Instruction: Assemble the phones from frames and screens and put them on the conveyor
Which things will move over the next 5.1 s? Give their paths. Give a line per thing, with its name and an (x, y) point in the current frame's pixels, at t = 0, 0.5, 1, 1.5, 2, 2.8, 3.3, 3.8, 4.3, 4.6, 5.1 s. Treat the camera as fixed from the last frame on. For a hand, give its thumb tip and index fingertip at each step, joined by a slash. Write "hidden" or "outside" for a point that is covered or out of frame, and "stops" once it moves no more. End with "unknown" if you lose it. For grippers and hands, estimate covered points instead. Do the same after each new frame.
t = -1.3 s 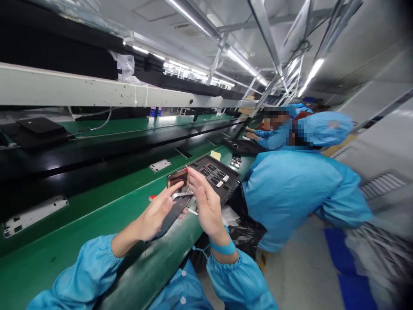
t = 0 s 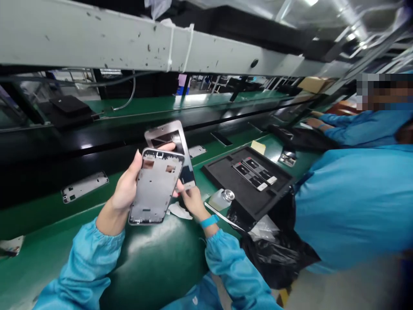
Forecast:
silver phone frame: (155, 187) (170, 204) (158, 180) (157, 182) (173, 192) (180, 210) (190, 223) (160, 183) (161, 183) (165, 184) (193, 144)
black phone screen: (171, 148) (200, 178) (191, 193) (182, 193) (178, 183) (180, 209) (190, 223) (160, 183) (161, 183) (165, 184) (193, 144)
left hand: (141, 144)/(175, 145) (150, 160)/(189, 158) (134, 142)/(153, 133) (138, 149)/(154, 137) (176, 173)/(170, 154) (173, 160)/(197, 170) (192, 180)/(207, 177) (126, 138)/(148, 135) (122, 142)/(141, 137) (106, 149)/(137, 141) (176, 122)/(185, 126)
right hand: (177, 180)/(177, 187) (220, 186)/(177, 193) (193, 226)/(188, 189) (187, 228)/(182, 192) (176, 214)/(177, 175) (210, 179)/(176, 175) (202, 184)/(189, 200) (181, 208)/(177, 226) (165, 222)/(164, 233) (155, 226)/(161, 231) (265, 170)/(248, 180)

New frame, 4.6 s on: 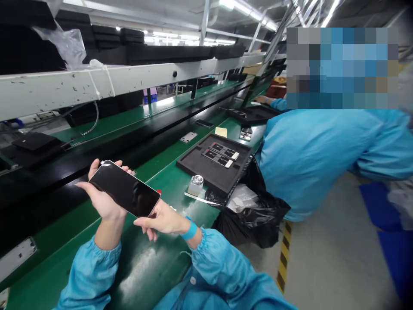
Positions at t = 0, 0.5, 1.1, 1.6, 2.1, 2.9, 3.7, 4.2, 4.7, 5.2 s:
silver phone frame: (125, 189) (158, 151) (181, 138) stops
black phone screen: (125, 189) (158, 151) (181, 138) stops
silver phone frame: (188, 137) (188, 137) (188, 137) (192, 137) (155, 146) (171, 198) (134, 202) (146, 220) (144, 192) (146, 188)
black phone screen: (217, 158) (217, 158) (217, 158) (219, 159) (221, 152) (151, 176) (119, 158) (142, 169) (155, 188) (149, 196)
left hand: (68, 176)/(97, 162) (141, 135)/(150, 136) (173, 134)/(167, 134) (198, 139)/(193, 131) (156, 120)/(154, 121) (155, 196)/(162, 176) (81, 165)/(123, 156) (100, 175)/(143, 168) (92, 168)/(115, 156) (97, 172)/(109, 156)
right hand: (126, 227)/(140, 232) (216, 154)/(211, 166) (217, 166)/(224, 161) (218, 163)/(225, 157) (221, 152)/(230, 159) (163, 172)/(159, 165) (155, 193)/(160, 198) (160, 169)/(141, 188) (161, 214)/(153, 188) (159, 220)/(149, 191)

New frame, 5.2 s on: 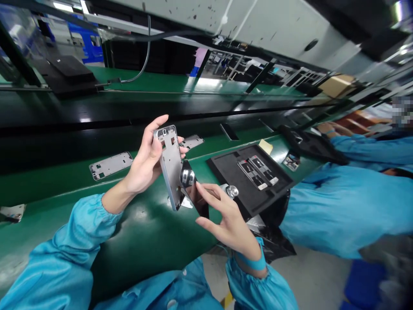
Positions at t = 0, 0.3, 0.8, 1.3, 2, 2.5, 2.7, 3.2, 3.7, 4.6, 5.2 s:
silver phone frame: (170, 167) (178, 174) (177, 178) (173, 178) (173, 180) (170, 177) (170, 162) (178, 206) (165, 182) (152, 168) (145, 161)
black phone screen: (192, 187) (194, 179) (182, 179) (178, 175) (182, 174) (172, 176) (174, 158) (178, 206) (165, 182) (152, 168) (145, 161)
left hand: (160, 137)/(168, 118) (180, 158)/(177, 138) (187, 162)/(182, 143) (186, 165)/(179, 142) (188, 170)/(182, 146) (183, 164)/(175, 140) (178, 155)/(176, 130) (164, 154)/(204, 175) (133, 127)/(166, 137) (125, 114)/(140, 121) (107, 115)/(132, 117)
right hand: (193, 218)/(194, 182) (185, 203)/(194, 164) (175, 209)/(184, 167) (169, 213)/(179, 164) (169, 209)/(182, 160) (161, 201)/(168, 162) (156, 192)/(169, 157) (213, 171)/(175, 179) (188, 186)/(170, 197) (164, 203)/(167, 226) (166, 193)/(163, 221)

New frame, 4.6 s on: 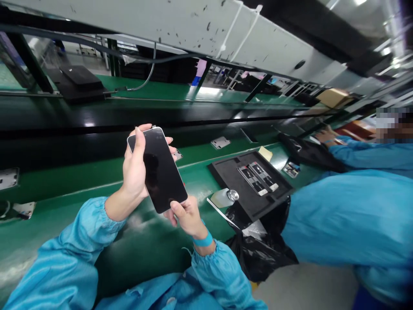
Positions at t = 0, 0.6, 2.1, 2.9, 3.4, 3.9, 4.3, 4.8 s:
silver phone frame: (159, 170) (153, 163) (150, 154) (151, 157) (143, 153) (145, 156) (159, 161) (161, 146)
black phone screen: (159, 170) (153, 163) (150, 154) (151, 157) (143, 153) (145, 156) (159, 161) (161, 146)
white wiping cloth: hidden hidden (166, 205) (159, 201) (166, 207) (155, 207) (165, 209) (168, 198)
left hand: (139, 121)/(150, 127) (123, 121)/(142, 123) (100, 130)/(123, 112) (99, 129)/(118, 112) (76, 132)/(117, 117) (81, 137)/(115, 116) (108, 131)/(142, 123) (140, 128)/(153, 130)
right hand: (169, 202)/(170, 226) (171, 193)/(167, 220) (181, 198)/(180, 205) (166, 204)/(159, 213) (176, 205)/(176, 209) (163, 198)/(157, 211) (173, 207)/(164, 213) (226, 203)/(223, 197)

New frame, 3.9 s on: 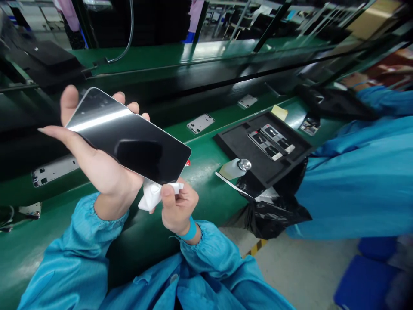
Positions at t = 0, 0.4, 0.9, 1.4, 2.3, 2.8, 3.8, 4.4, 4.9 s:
silver phone frame: (128, 138) (151, 141) (158, 125) (202, 110) stops
black phone screen: (128, 138) (151, 141) (158, 125) (202, 110) stops
silver phone frame: (247, 102) (247, 102) (247, 102) (247, 102) (253, 82) (184, 122) (210, 153) (164, 137) (184, 168)
black phone screen: (265, 145) (265, 145) (265, 145) (265, 145) (262, 140) (270, 135) (248, 111) (179, 71) (242, 115)
white wiping cloth: (156, 195) (169, 193) (172, 180) stops
left hand: (39, 127)/(76, 88) (78, 114)/(119, 95) (129, 107)/(144, 108) (206, 70)/(197, 71) (270, 74)/(258, 60) (189, 67)/(213, 68) (237, 160)/(238, 123) (166, 76)/(182, 81) (187, 98)/(237, 117)
right hand: (163, 184)/(160, 197) (178, 190)/(169, 197) (236, 175)/(232, 169) (266, 142)/(265, 140) (262, 149)/(265, 142) (263, 134)/(269, 127) (269, 96)/(256, 100) (180, 158)/(186, 166) (255, 132)/(205, 158)

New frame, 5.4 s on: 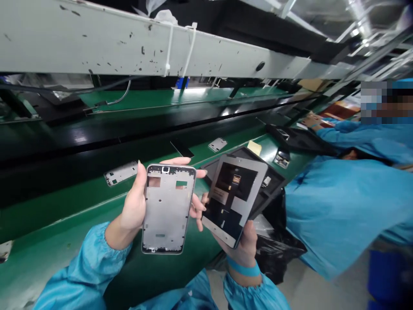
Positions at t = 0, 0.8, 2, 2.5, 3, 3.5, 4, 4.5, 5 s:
silver phone frame: (167, 209) (154, 189) (185, 197) (178, 188) (202, 224) (177, 188) (186, 186) (194, 186) (221, 137)
black phone screen: (235, 198) (191, 205) (185, 186) (171, 184) (190, 221) (163, 184) (163, 182) (160, 179) (198, 139)
left hand: (141, 154)/(191, 161) (135, 145)/(155, 139) (179, 173)/(173, 161) (158, 157)/(171, 151) (185, 175)/(207, 183) (136, 142)/(156, 144) (134, 141)/(150, 144) (127, 143)/(144, 144) (187, 115)/(195, 117)
right hand: (247, 223)/(200, 201) (198, 235)/(192, 201) (180, 218)/(185, 177) (167, 209)/(169, 178) (218, 184)/(191, 203) (187, 205)/(174, 224) (173, 208)/(170, 225) (169, 210)/(163, 221) (254, 178)/(231, 182)

